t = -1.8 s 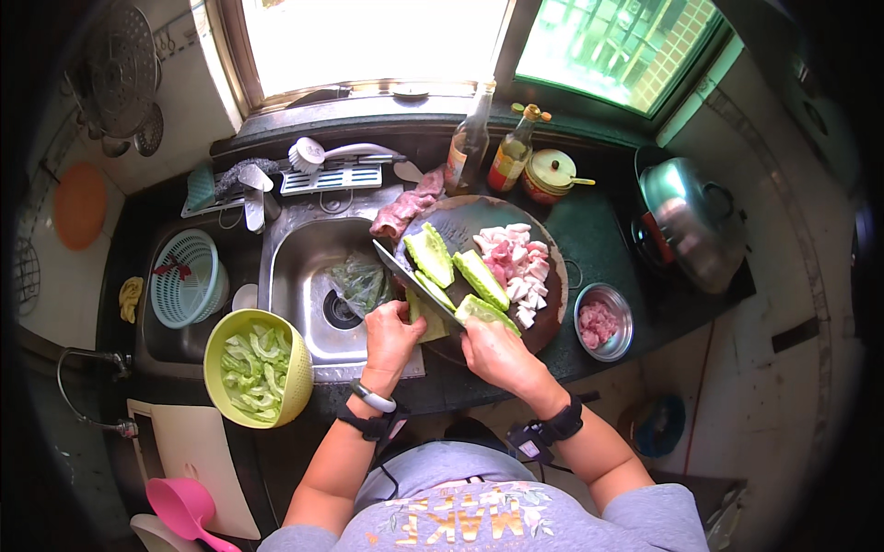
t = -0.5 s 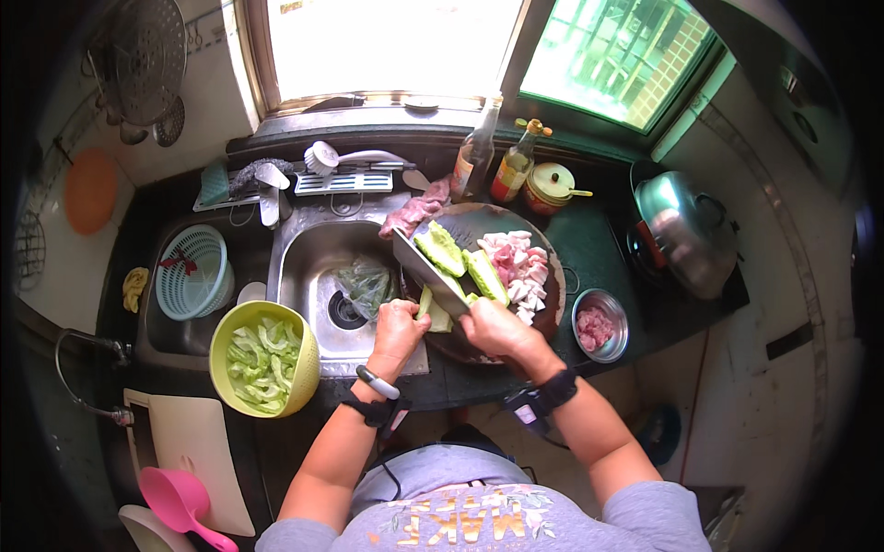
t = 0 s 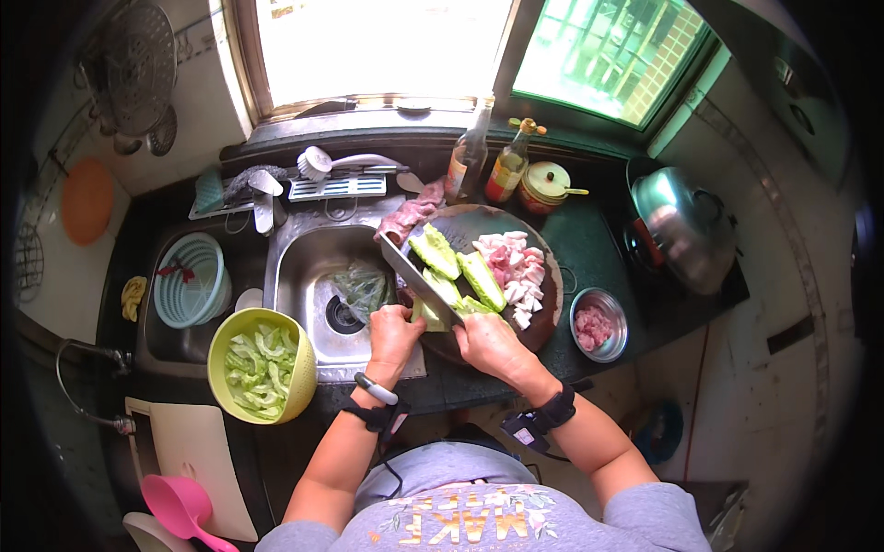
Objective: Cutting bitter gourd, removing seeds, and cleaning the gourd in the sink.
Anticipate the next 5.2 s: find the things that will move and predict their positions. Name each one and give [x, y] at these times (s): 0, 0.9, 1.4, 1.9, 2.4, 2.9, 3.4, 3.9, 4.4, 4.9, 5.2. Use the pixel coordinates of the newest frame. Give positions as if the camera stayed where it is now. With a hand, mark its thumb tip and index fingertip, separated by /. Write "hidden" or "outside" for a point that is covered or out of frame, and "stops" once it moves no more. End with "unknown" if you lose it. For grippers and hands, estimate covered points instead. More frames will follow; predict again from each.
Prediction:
steel cleaver with wooden handle: [418, 283] [404, 289] [440, 274] [547, 292] [526, 273] [499, 255] [522, 257] [437, 268] [427, 264] [439, 268] [432, 264]
bitter gourd piece: [425, 313] [415, 313] [422, 302] [433, 281] [406, 296] hidden hidden hidden hidden hidden hidden
bitter gourd piece: [435, 251] [435, 251] [435, 251] [435, 251] [435, 251] [435, 251] [429, 252] [408, 286] [411, 290] stops
left hand: [421, 318]/[411, 318] [412, 320]/[405, 317] [416, 301]/[398, 282] [449, 288]/[423, 269] [396, 265]/[385, 264] [251, 328]/[235, 321] [422, 248]/[403, 246] [405, 288]/[381, 282] [407, 294]/[382, 288] [413, 299]/[393, 294] [415, 295]/[398, 290]
right hand: [459, 327]/[466, 331] [444, 340]/[454, 347] [470, 330]/[479, 346] [563, 346]/[567, 365] [548, 320]/[555, 335] [531, 301]/[541, 317] [549, 309]/[553, 326] [472, 316]/[475, 317] [456, 317]/[463, 322] [459, 318]/[462, 329] [450, 310]/[456, 320]

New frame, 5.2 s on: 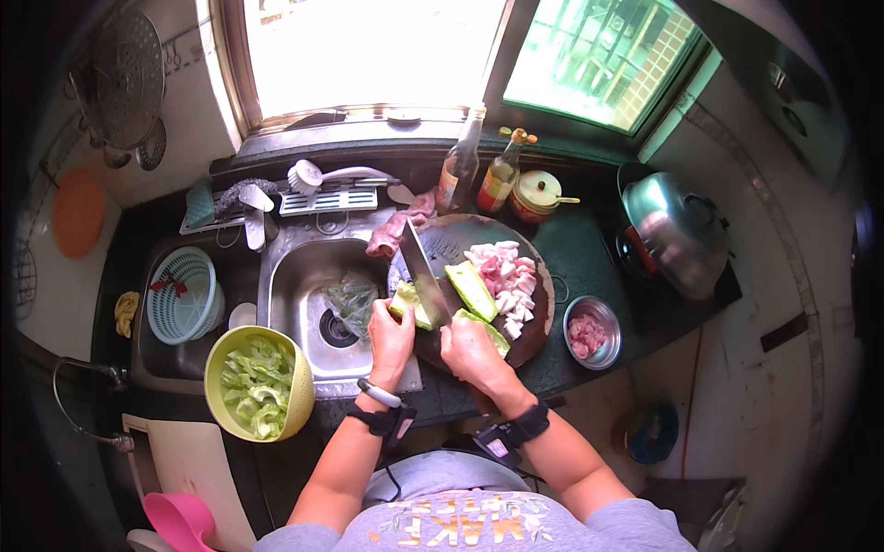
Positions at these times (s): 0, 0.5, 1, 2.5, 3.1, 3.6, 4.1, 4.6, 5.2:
steel cleaver with wooden handle: [425, 279] [425, 281] [436, 272] [413, 284] [420, 294] [532, 288] [525, 305] [419, 297] [418, 291]
bitter gourd piece: [410, 304] [414, 304] [420, 307] [417, 318] [405, 321] [427, 292] [400, 293] [403, 310] [403, 316]
left hand: [409, 308]/[392, 304] [414, 308]/[393, 305] [413, 309]/[406, 306] [407, 311]/[397, 310] [398, 318]/[393, 313] [445, 293]/[403, 271] [402, 285]/[392, 276] [396, 308]/[393, 308] [401, 308]/[393, 308]
right hand: [444, 325]/[450, 334] [442, 321]/[447, 336] [451, 319]/[457, 338] [437, 328]/[440, 341] [443, 331]/[446, 341] [532, 337]/[532, 354] [537, 355]/[538, 372] [447, 344]/[452, 343] [444, 329]/[447, 341]

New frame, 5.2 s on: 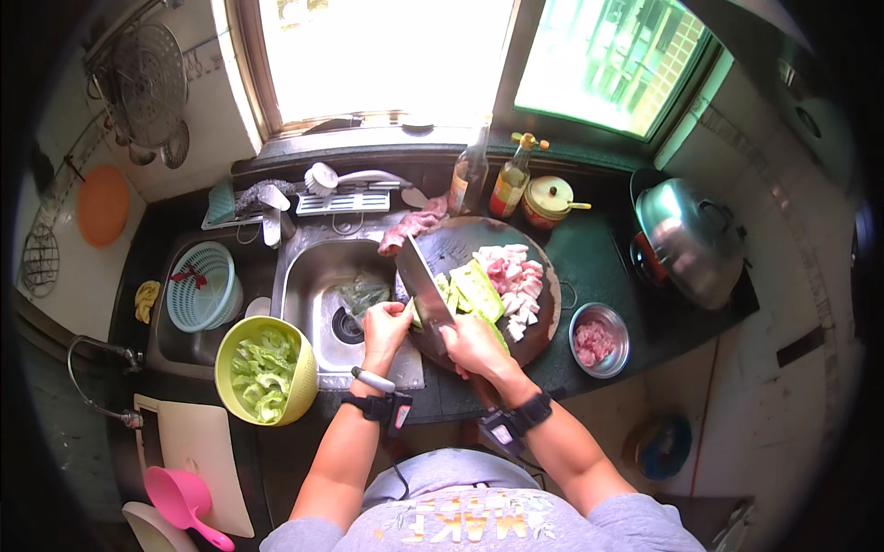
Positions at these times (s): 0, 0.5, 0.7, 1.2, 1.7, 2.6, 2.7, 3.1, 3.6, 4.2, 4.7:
steel cleaver with wooden handle: [425, 290] [544, 297] [550, 310] [547, 315] [558, 317] [538, 306] [542, 307] [536, 320] [466, 313] [450, 316] [455, 302]
bitter gourd piece: [413, 315] [446, 294] [444, 291] [445, 300] [435, 287] hidden hidden hidden hidden hidden hidden
bitter gourd piece: [490, 330] [490, 330] [490, 330] [490, 330] [490, 330] [490, 330] [490, 330] [487, 339] [453, 343] stops
left hand: [412, 308]/[405, 307] [466, 302]/[425, 273] [465, 302]/[435, 274] [458, 299]/[443, 285] [447, 293]/[433, 283] [332, 314]/[305, 297] [421, 325]/[403, 324] [469, 336]/[459, 343] [445, 341]/[434, 340] [438, 336]/[430, 334] [440, 331]/[426, 325]
right hand: [449, 328]/[452, 341] [554, 345]/[549, 355] [561, 356]/[559, 368] [559, 360]/[558, 372] [568, 361]/[567, 372] [555, 348]/[555, 359] [560, 353]/[559, 364] [561, 373]/[560, 373] [502, 362]/[508, 366] [496, 363]/[498, 366] [491, 350]/[498, 354]

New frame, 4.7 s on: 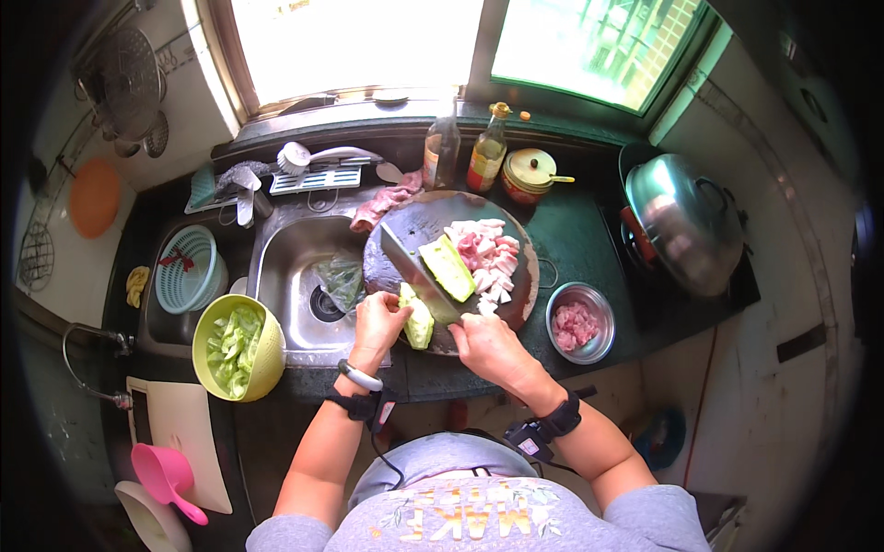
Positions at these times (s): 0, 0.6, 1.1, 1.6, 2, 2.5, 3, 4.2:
steel cleaver with wooden handle: [418, 277] [411, 280] [427, 283] [404, 282] [411, 272] [402, 277] [402, 273] [502, 263]
bitter gourd piece: [416, 316] [415, 319] [417, 316] [419, 318] [417, 309] [419, 317] [418, 314] [440, 291]
left hand: [409, 309]/[396, 302] [408, 316]/[402, 319] [414, 313]/[401, 311] [415, 316]/[406, 317] [414, 311]/[406, 312] [416, 318]/[409, 319] [416, 317]/[407, 318] [454, 297]/[410, 275]
right hand: [455, 328]/[465, 334] [449, 329]/[459, 345] [456, 324]/[465, 337] [443, 319]/[454, 331] [442, 312]/[453, 319] [438, 315]/[449, 329] [434, 313]/[444, 324] [511, 314]/[515, 335]

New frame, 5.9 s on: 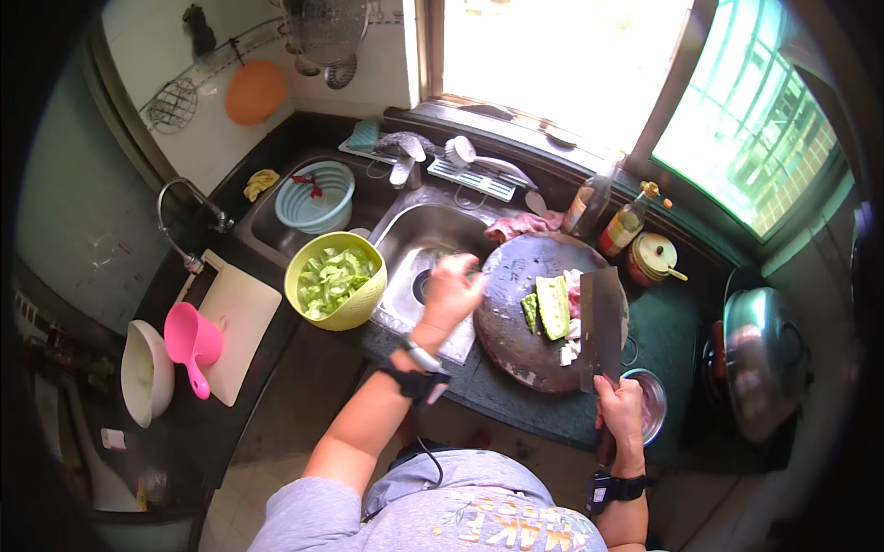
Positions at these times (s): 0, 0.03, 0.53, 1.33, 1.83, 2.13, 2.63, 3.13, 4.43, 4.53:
steel cleaver with wooden handle: [601, 331] [602, 330] [614, 351] [606, 342] [574, 327] [519, 302] [523, 299] [527, 299] [519, 286] [526, 288]
bitter gourd piece: [552, 306] [552, 306] [552, 306] [549, 303] [504, 304] [495, 313] [496, 314] [494, 316] [502, 312] [502, 313]
left hand: [481, 279]/[468, 260] [502, 289]/[490, 273] [522, 307]/[513, 292] [541, 296]/[527, 290] [484, 302]/[474, 282] [477, 314]/[463, 302] [483, 316]/[468, 304] [486, 315]/[470, 305] [495, 311]/[483, 308] [496, 308]/[483, 305]
right hand: [599, 378]/[597, 399] [601, 378]/[598, 400] [608, 399]/[602, 415] [605, 392]/[597, 407] [580, 384]/[575, 393] [536, 358]/[540, 365] [535, 352]/[538, 362] [534, 347]/[537, 362] [525, 327]/[529, 331] [531, 329]/[534, 336]

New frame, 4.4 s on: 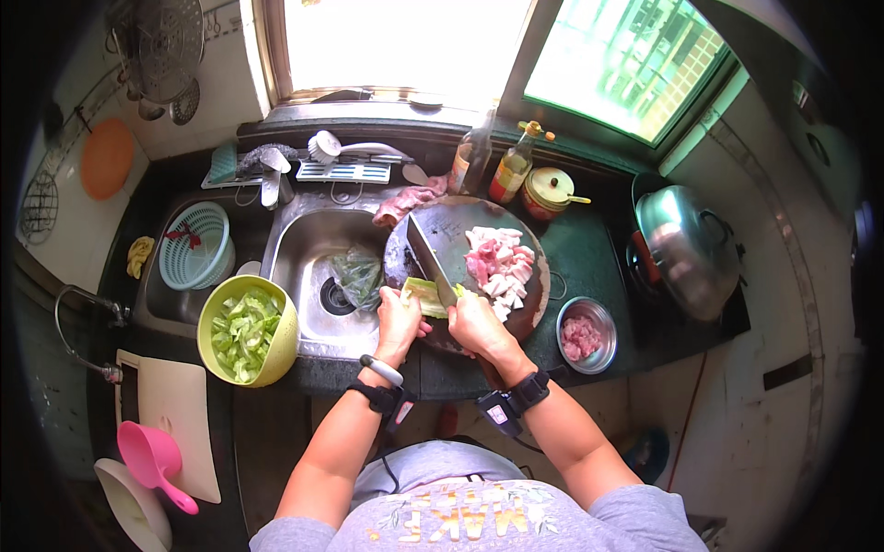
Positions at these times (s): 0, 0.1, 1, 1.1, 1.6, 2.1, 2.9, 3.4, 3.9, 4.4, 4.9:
steel cleaver with wooden handle: [431, 264] [439, 263] [419, 262] [425, 262] [432, 266] [440, 254] [509, 267] [549, 322] [571, 296] [554, 283] [532, 270]
bitter gourd piece: [425, 297] [426, 297] [420, 305] [425, 306] [428, 303] [424, 298] [450, 297] [479, 296] [450, 274] [481, 327] [482, 330]
left hand: [416, 296]/[403, 297] [416, 293]/[402, 294] [407, 299]/[397, 303] [414, 300]/[406, 306] [417, 296]/[414, 305] [412, 295]/[411, 301] [452, 293]/[419, 275] [496, 287]/[461, 272] [454, 276]/[438, 264] [492, 323]/[479, 299] [494, 328]/[492, 315]
right hand: [452, 302]/[457, 304] [459, 302]/[464, 307] [439, 305]/[445, 319] [444, 306]/[451, 321] [446, 310]/[448, 325] [451, 301]/[458, 319] [517, 319]/[517, 341] [554, 366]/[556, 385] [572, 326]/[567, 337] [556, 307]/[554, 320] [525, 294]/[522, 307]

